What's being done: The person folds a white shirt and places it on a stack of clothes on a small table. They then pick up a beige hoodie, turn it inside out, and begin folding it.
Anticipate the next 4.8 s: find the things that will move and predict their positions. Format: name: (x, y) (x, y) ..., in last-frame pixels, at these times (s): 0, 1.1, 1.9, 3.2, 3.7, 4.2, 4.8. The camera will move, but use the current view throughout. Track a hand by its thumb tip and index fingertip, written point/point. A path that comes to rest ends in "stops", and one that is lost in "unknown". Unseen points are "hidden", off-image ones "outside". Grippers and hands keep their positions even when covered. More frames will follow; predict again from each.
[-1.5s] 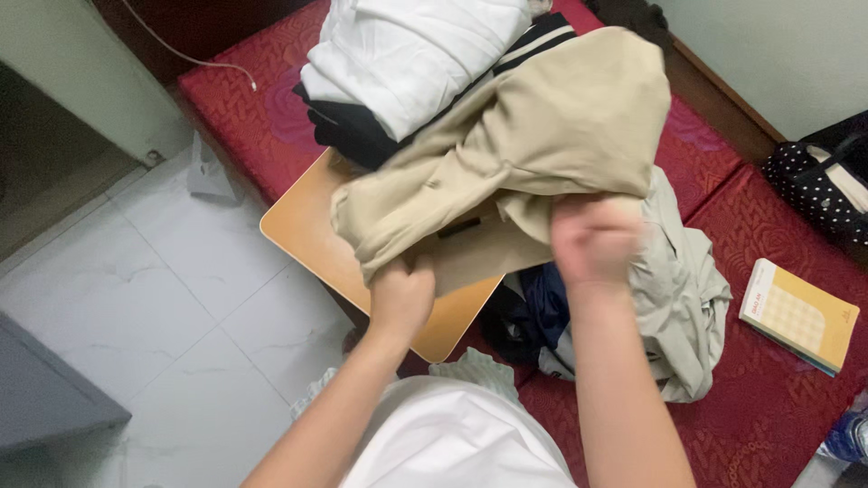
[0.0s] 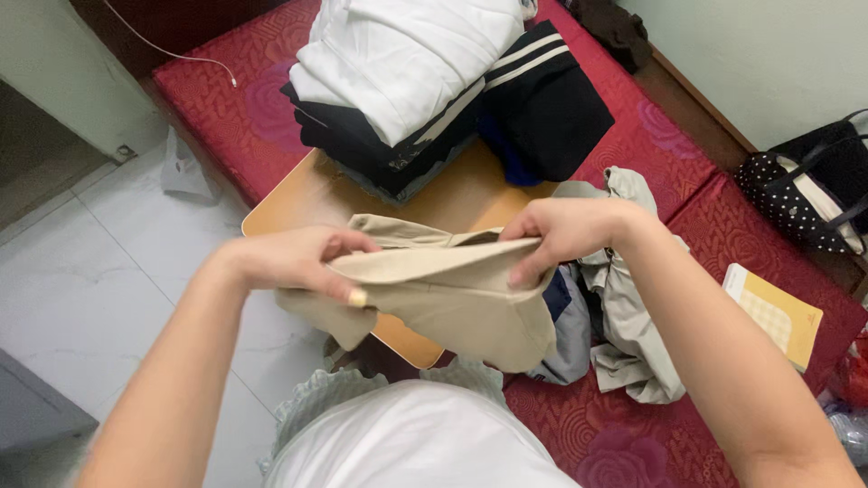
beige polo shirt: (437, 287) (425, 282) (428, 257) (398, 288) (408, 296) (421, 292) (414, 282)
left hand: (367, 294)/(382, 273) (357, 189)/(375, 223) (354, 280)/(363, 286) (315, 231)/(346, 222) (341, 254)/(380, 237) (317, 256)/(341, 250) (261, 248)/(290, 225)
right hand: (509, 278)/(502, 271) (505, 243)/(503, 248) (515, 218)/(536, 220) (508, 309)/(499, 305) (473, 293)/(469, 291) (534, 253)/(496, 237) (563, 247)/(538, 230)

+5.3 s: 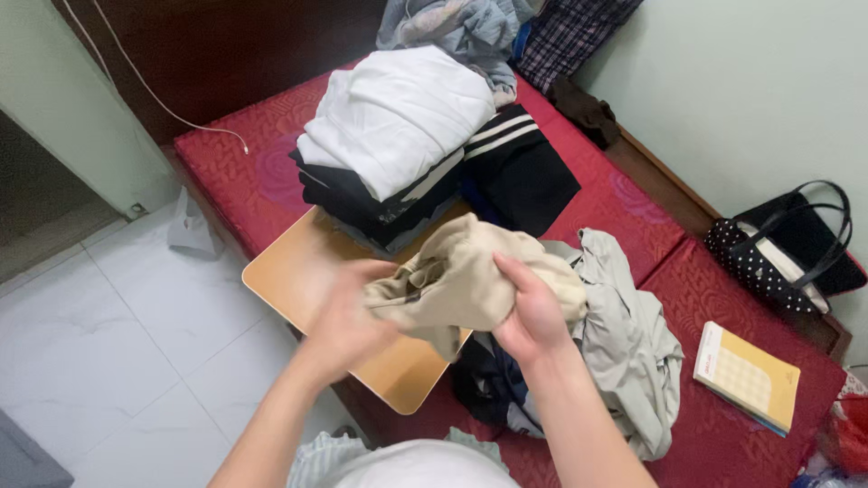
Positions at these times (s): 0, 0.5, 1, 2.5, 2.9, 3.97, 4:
beige polo shirt: (468, 278) (396, 326) (415, 267) (411, 328) (413, 305) (373, 283) (380, 288)
left hand: (388, 324)/(372, 271) (421, 285)/(443, 248) (391, 268)/(403, 209) (381, 298)/(414, 267) (318, 286)/(350, 231) (385, 320)/(377, 260) (391, 323)/(380, 260)
right hand: (503, 251)/(473, 237) (500, 301)/(487, 313) (476, 310)/(472, 306) (401, 331)/(375, 322) (549, 320)/(532, 304) (440, 285)/(433, 285) (447, 276)/(441, 277)

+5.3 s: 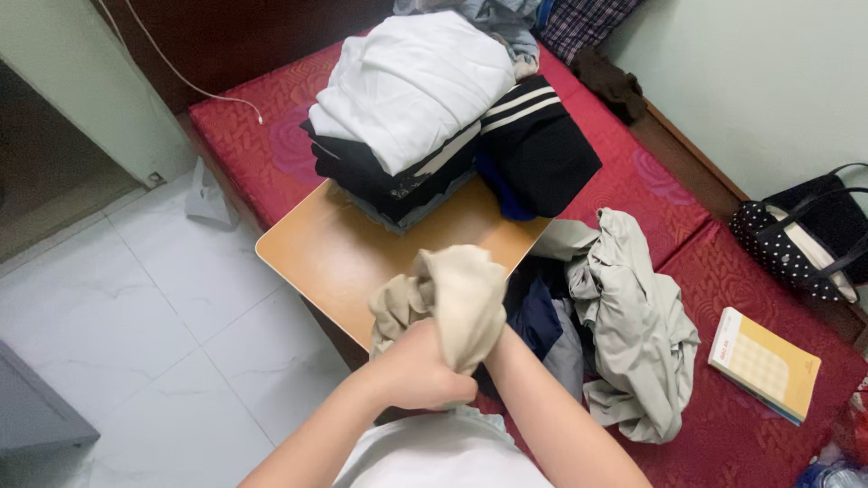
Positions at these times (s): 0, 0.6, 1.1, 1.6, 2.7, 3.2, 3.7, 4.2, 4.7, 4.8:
beige polo shirt: (441, 301) (415, 256) (395, 270) (479, 284) (443, 311) (419, 276) (443, 275) (413, 252) (468, 272) (465, 276)
left hand: (467, 386)/(473, 338) (331, 268)/(339, 236) (378, 241)/(400, 212) (409, 284)/(425, 279) (467, 348)/(482, 311) (335, 234)/(345, 226) (388, 233)/(402, 222) (471, 240)/(458, 256) (419, 313)/(422, 306) (419, 306)/(430, 300)
right hand: (421, 264)/(410, 258) (649, 240)/(671, 215) (435, 320)/(429, 296) (538, 182)/(505, 180) (442, 273)/(426, 261) (608, 248)/(581, 239) (621, 248)/(686, 199) (438, 265)/(482, 218) (539, 197)/(552, 194) (535, 204)/(549, 198)

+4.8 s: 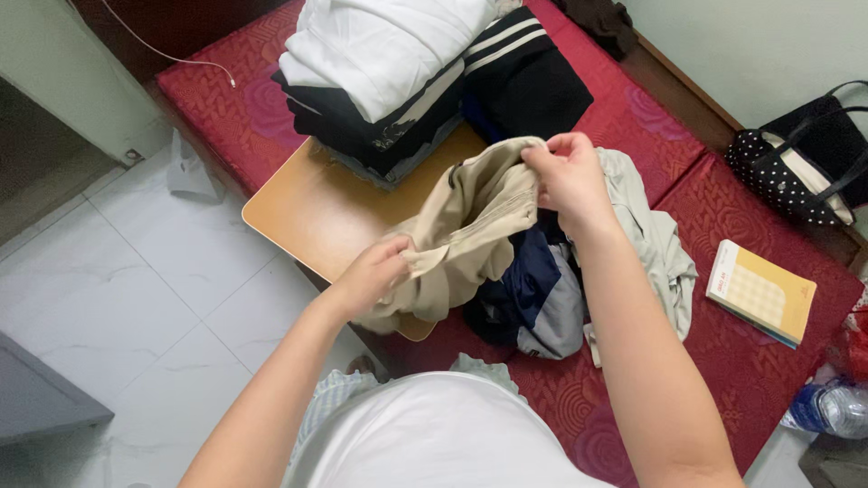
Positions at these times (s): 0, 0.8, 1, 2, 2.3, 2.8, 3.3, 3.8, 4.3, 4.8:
beige polo shirt: (458, 233) (420, 300) (418, 301) (403, 286) (402, 289) (408, 291) (405, 298) (410, 298) (407, 296) (419, 278)
left hand: (413, 267)/(424, 261) (421, 281)/(417, 279) (412, 280)/(400, 264) (401, 253)/(404, 252) (401, 254)/(400, 255) (408, 260)/(408, 257) (410, 250)/(408, 262) (411, 253)/(409, 253) (422, 270)/(416, 258) (387, 272)/(378, 260)
right hand: (527, 150)/(542, 144) (415, 269)/(412, 279) (423, 250)/(416, 253) (437, 251)/(431, 238) (430, 262)/(423, 251) (432, 271)/(427, 259) (413, 270)/(419, 255) (423, 253)/(425, 250) (433, 233)/(423, 246) (463, 222)/(466, 222)

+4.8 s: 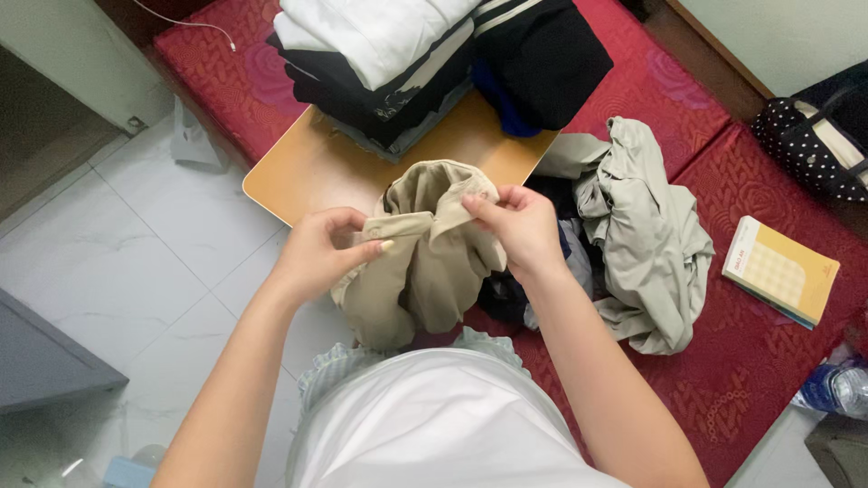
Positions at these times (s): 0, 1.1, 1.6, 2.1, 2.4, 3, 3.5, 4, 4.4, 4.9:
beige polo shirt: (420, 255) (401, 276) (401, 276) (408, 279) (409, 272) (411, 265) (425, 279) (431, 256) (442, 234) (444, 233)
left hand: (387, 249)/(378, 236) (386, 255)/(389, 243) (394, 240)/(402, 246) (408, 213)/(412, 232) (410, 209)/(419, 224) (417, 215)/(430, 214) (434, 278)/(444, 256) (382, 260)/(371, 263) (404, 247)/(412, 232) (359, 248)/(345, 202)
right hand: (468, 197)/(471, 196) (412, 259)/(409, 241) (417, 249)/(421, 231) (420, 238)/(420, 225) (425, 229)/(424, 216) (447, 229)/(442, 220) (436, 212)/(445, 189) (493, 196)/(489, 174) (508, 175)/(515, 150) (528, 170)/(530, 162)

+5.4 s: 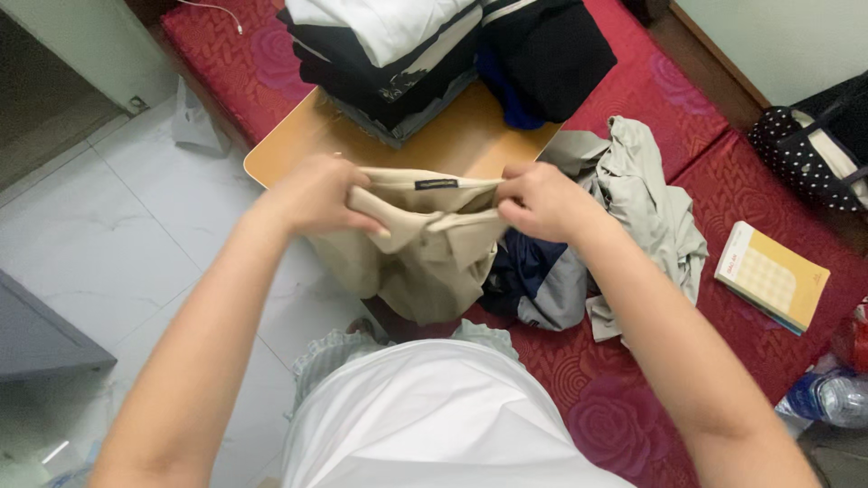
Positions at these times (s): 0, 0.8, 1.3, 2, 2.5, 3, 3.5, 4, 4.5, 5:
beige polo shirt: (414, 241) (410, 188) (373, 189) (416, 149) (469, 119) (448, 175) (456, 164) (473, 138) (455, 150) (444, 165)
left hand: (371, 228)/(365, 202) (361, 98)/(367, 104) (353, 72)/(366, 68) (305, 80)/(298, 35) (294, 42)/(288, 23) (341, 130)/(343, 115) (348, 161)/(353, 159) (351, 84)/(362, 53) (478, 135)/(475, 105) (442, 45)/(479, 51)
right hand: (505, 206)/(496, 201) (513, 254)/(482, 208) (460, 257)/(453, 161) (532, 140)/(544, 100) (600, 79)/(608, 76) (561, 127)/(572, 116) (556, 130)/(553, 114) (595, 62)/(604, 44) (545, 71)/(550, 47) (494, 229)/(466, 230)

